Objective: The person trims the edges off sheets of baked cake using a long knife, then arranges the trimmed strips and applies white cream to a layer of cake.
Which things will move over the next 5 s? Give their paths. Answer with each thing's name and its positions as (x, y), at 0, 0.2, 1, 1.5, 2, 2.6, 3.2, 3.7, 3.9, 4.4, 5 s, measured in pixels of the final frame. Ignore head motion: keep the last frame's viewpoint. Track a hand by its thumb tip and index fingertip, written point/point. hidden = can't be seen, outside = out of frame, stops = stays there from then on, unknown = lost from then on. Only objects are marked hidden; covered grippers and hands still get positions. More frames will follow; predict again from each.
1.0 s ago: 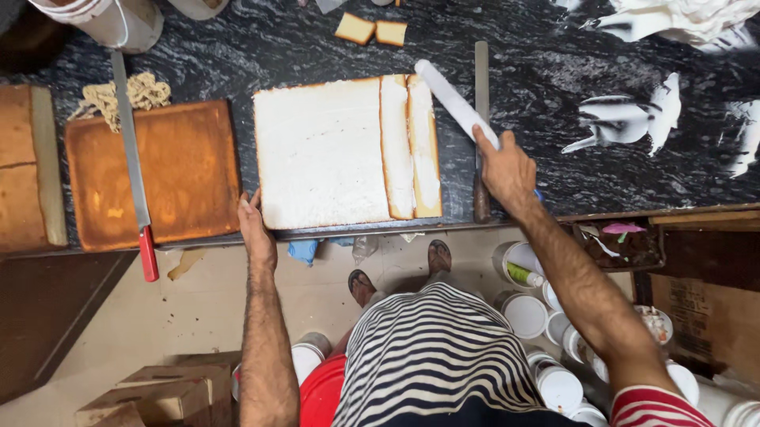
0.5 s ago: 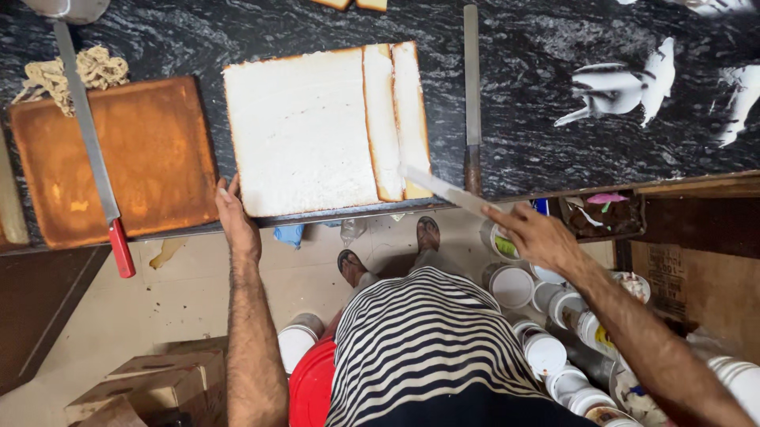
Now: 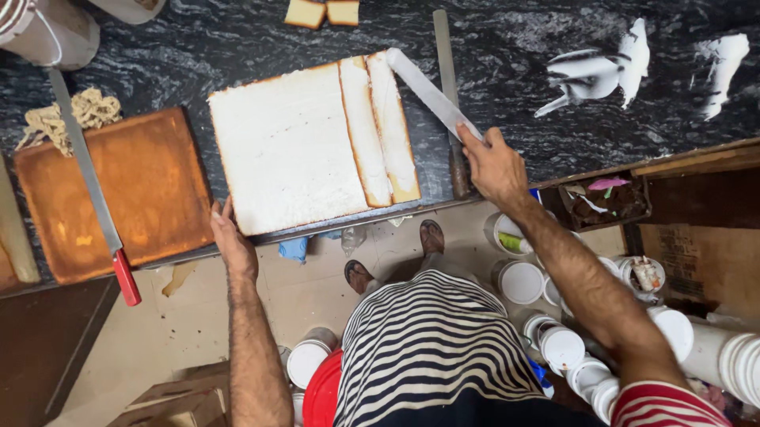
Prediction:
blue-handled icing spatula: (451, 116) (457, 198) (573, 139) (445, 239) (455, 178) (424, 64) (456, 210) (463, 100) (444, 139) (450, 163) (438, 220)
left hand: (215, 217)/(217, 199) (215, 214)/(215, 195) (224, 210)/(230, 194) (222, 212)/(217, 195) (220, 210)/(214, 195) (430, 266)/(416, 244) (466, 262)/(445, 243) (415, 274)/(396, 258) (404, 279)/(387, 263) (397, 287)/(380, 278) (380, 280)/(364, 263)
right hand: (469, 155)/(458, 129) (493, 227)/(477, 208) (576, 169)/(579, 149) (459, 276)/(455, 248) (493, 206)/(467, 187) (445, 91)/(424, 70) (492, 218)/(461, 207) (474, 135)/(463, 109) (466, 169)/(455, 147) (474, 204)/(465, 179) (439, 224)/(429, 209)

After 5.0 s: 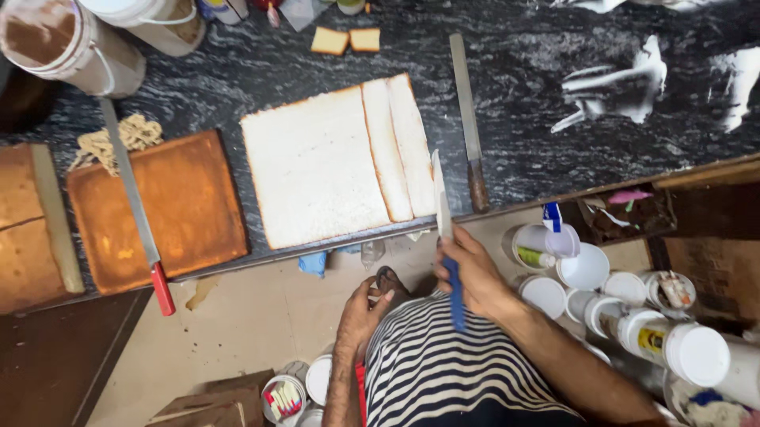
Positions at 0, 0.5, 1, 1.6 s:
blue-handled icing spatula: (446, 235) (536, 65) hidden hidden
long red-handled knife: (137, 208) (137, 208) (137, 208) (119, 209)
left hand: (390, 294)/(375, 277) (384, 300)/(366, 282) (325, 288)/(311, 273) (206, 297)/(212, 297)
right hand: (447, 238)/(438, 224) (528, 114)/(536, 82) (491, 148)/(497, 126) (208, 290)/(210, 247)

